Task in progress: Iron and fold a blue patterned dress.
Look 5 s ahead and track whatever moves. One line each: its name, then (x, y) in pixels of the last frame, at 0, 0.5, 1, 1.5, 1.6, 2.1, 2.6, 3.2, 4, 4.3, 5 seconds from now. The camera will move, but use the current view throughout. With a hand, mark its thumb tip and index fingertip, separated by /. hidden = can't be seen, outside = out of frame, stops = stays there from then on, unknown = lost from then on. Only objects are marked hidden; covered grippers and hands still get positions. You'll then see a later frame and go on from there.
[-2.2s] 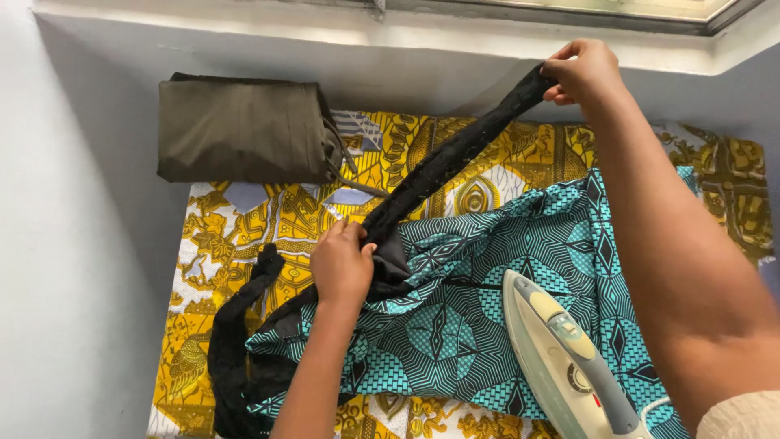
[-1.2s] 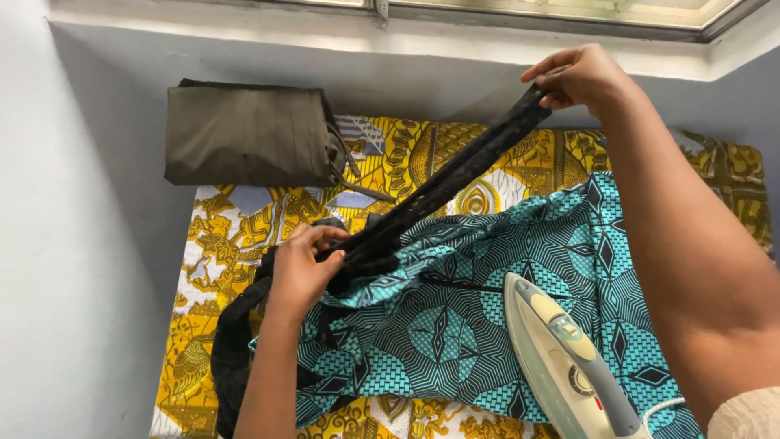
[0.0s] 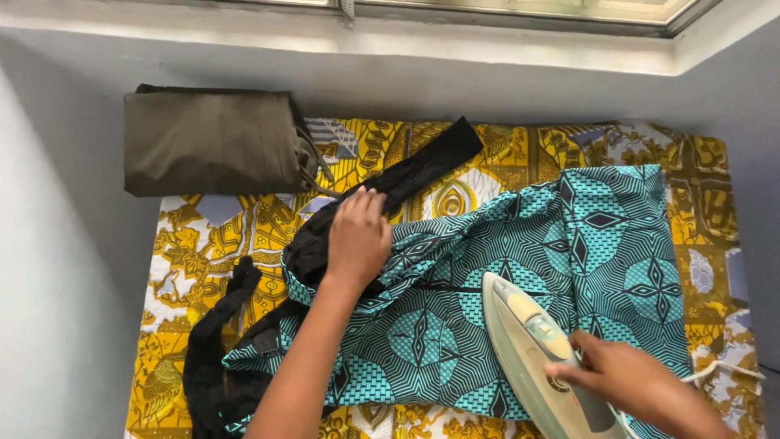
blue patterned dress with black sleeves: (451, 311) (451, 311) (446, 316) (446, 317) (443, 315) (448, 319) (447, 320) (458, 314) (457, 313) (457, 318) (484, 310)
cream and grey electric iron: (546, 356) (562, 253) (428, 176) (490, 158) (480, 147) (404, 167) (389, 187) (459, 166) (496, 150) (563, 130) (710, 277)
left hand: (383, 217)/(379, 195) (414, 235)/(389, 206) (346, 228)/(336, 227) (347, 239)/(316, 191) (343, 226)/(310, 192) (313, 212)/(305, 217) (307, 227)/(291, 236) (319, 233)/(310, 228) (345, 211)/(333, 202) (437, 204)/(441, 162) (513, 120)/(513, 105)
right hand: (548, 365)/(574, 362) (571, 273)/(590, 232) (423, 185)/(422, 158) (476, 155)/(489, 136) (472, 154)/(488, 129) (407, 185)/(401, 159) (384, 202)/(385, 176) (453, 177)/(457, 155) (479, 141)/(494, 125) (544, 124)/(579, 114) (704, 280)/(718, 282)

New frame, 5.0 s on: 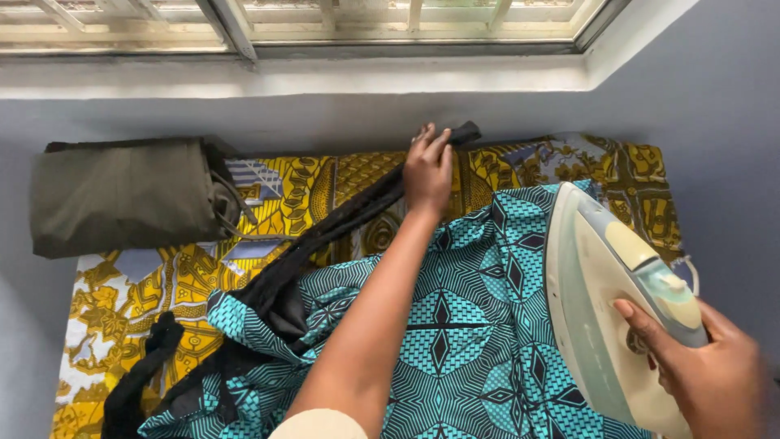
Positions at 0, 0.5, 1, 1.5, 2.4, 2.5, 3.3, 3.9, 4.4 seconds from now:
blue patterned dress with black sleeves: (427, 341) (394, 348) (393, 343) (380, 338) (389, 338) (392, 342) (381, 342) (404, 338) (407, 340)
cream and grey electric iron: (624, 311) (607, 320) (399, 200) (356, 187) (362, 208) (358, 220) (350, 221) (342, 231) (313, 244)
left hand: (446, 147)/(445, 131) (314, 220)/(295, 215) (272, 206)/(267, 202) (263, 206)/(259, 193) (283, 256)/(248, 238) (277, 259)/(250, 241) (219, 298)/(254, 277) (235, 293)/(246, 297) (239, 289)/(247, 294)
right hand: (622, 312)/(639, 312) (607, 324)/(626, 305) (381, 216)/(393, 173) (352, 206)/(365, 177) (360, 223)/(367, 197) (358, 237)/(365, 209) (343, 236)/(348, 209) (338, 255)/(337, 224) (285, 257)/(309, 232)

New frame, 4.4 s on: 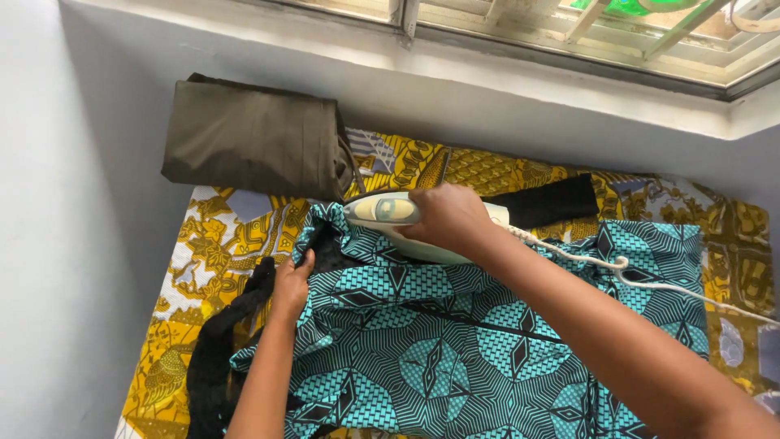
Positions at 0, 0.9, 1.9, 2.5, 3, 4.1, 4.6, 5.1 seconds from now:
cream and grey electric iron: (420, 223) (426, 215) (536, 184) (565, 222) (566, 207) (483, 188) (556, 189) (617, 179)
left hand: (312, 254)/(316, 260) (303, 246)/(310, 246) (302, 254)/(277, 249) (442, 193)/(439, 193) (419, 210)/(410, 192) (353, 150)/(349, 151) (398, 199)/(388, 191) (377, 192)/(368, 189)
right hand: (394, 229)/(415, 211) (405, 218)/(427, 197) (522, 177)/(544, 154) (561, 242)/(574, 218) (558, 214)/(567, 191) (466, 193)/(476, 174) (547, 188)/(553, 162) (606, 176)/(616, 148)

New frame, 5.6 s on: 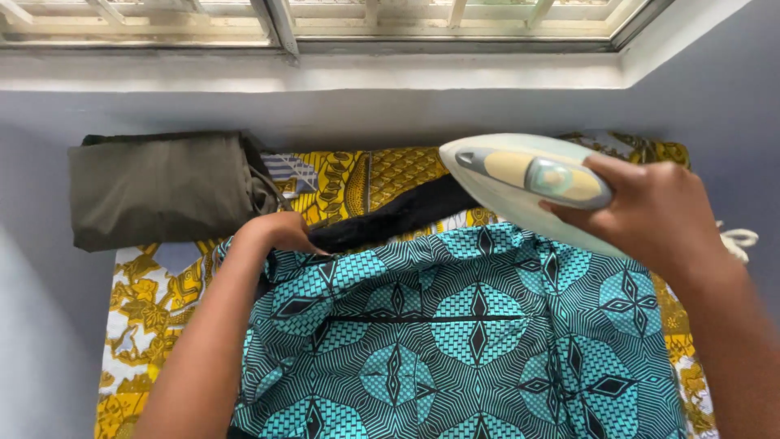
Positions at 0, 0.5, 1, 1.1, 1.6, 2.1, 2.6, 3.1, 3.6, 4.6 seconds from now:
blue patterned dress with black sleeves: (429, 339) (423, 359) (422, 346) (428, 343) (421, 349) (420, 347) (414, 344) (416, 309) (422, 310) (426, 316)
cream and grey electric iron: (542, 193) (475, 339) (499, 322) (501, 316) (439, 302) (431, 298) (481, 336) (387, 418) (367, 420) (565, 423)
left hand: (324, 258)/(299, 246) (295, 194)/(294, 172) (324, 255)/(314, 234) (315, 245)/(307, 221) (328, 220)/(320, 209) (323, 230)/(329, 217) (277, 253)/(267, 240) (202, 382)/(198, 372) (190, 400)/(155, 396) (241, 365)/(204, 364)
right hand: (547, 213)/(571, 176) (463, 348)/(485, 316) (479, 323)/(505, 300) (487, 301)/(517, 287) (423, 306)/(452, 285) (416, 296)/(436, 271) (478, 312)/(505, 313) (376, 425)/(394, 383) (352, 438)/(362, 381) (558, 401)/(592, 372)

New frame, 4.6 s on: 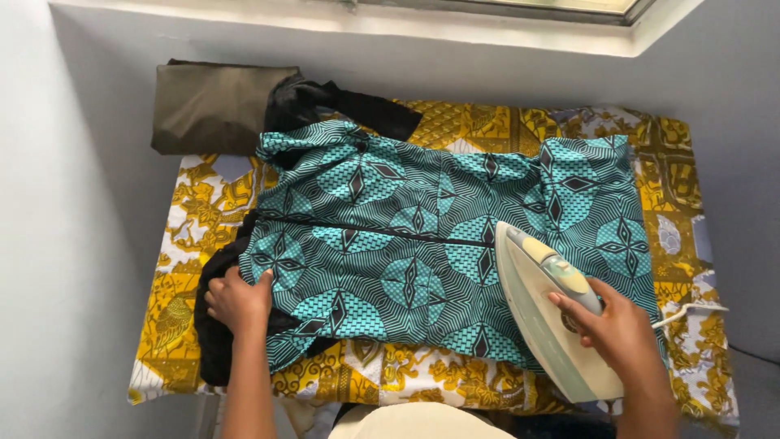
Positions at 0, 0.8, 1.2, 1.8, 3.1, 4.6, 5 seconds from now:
blue patterned dress with black sleeves: (439, 254) (419, 263) (415, 266) (427, 261) (463, 204) stops
cream and grey electric iron: (557, 311) (729, 139) (716, 141) (714, 153) stops
left hand: (273, 276)/(242, 272) (305, 266)/(290, 259) (304, 257)/(294, 254) (299, 246)/(300, 242) (319, 284)/(307, 273) (256, 220)/(267, 214) (252, 231)/(252, 223)
right hand: (552, 298)/(585, 286) (769, 155)/(755, 131) (744, 160)/(728, 154) (599, 244)/(605, 245) (339, 307)/(337, 295) (435, 337)/(426, 330) (454, 349)/(457, 335)

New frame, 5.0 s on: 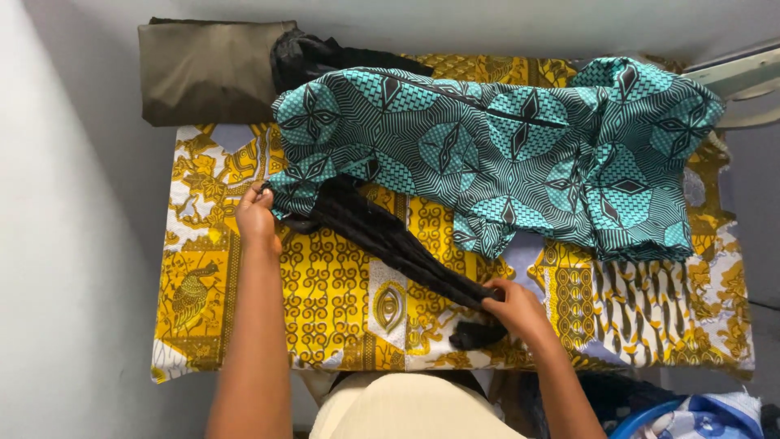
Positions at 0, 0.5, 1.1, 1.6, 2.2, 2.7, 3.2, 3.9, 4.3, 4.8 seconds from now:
blue patterned dress with black sleeves: (485, 156) (481, 158) (474, 160) (474, 158) (480, 158) (476, 160) (476, 158) (480, 155) (496, 157) (499, 166)
left hand: (271, 189)/(270, 181) (374, 230)/(373, 235) (286, 203)/(277, 195) (292, 223)/(296, 227) (308, 229)/(286, 239) (441, 290)/(434, 280) (461, 302)/(490, 281) (469, 308)/(499, 283) (473, 277)/(487, 256) (349, 297)/(334, 289)
right hand: (482, 302)/(483, 289) (499, 305)/(492, 294) (535, 300)/(532, 293) (551, 288)/(542, 296) (554, 302)/(558, 297) (527, 317)/(537, 297) (587, 291)/(569, 287) (555, 288)/(554, 287) (720, 177)/(753, 168) (764, 113)/(779, 101)

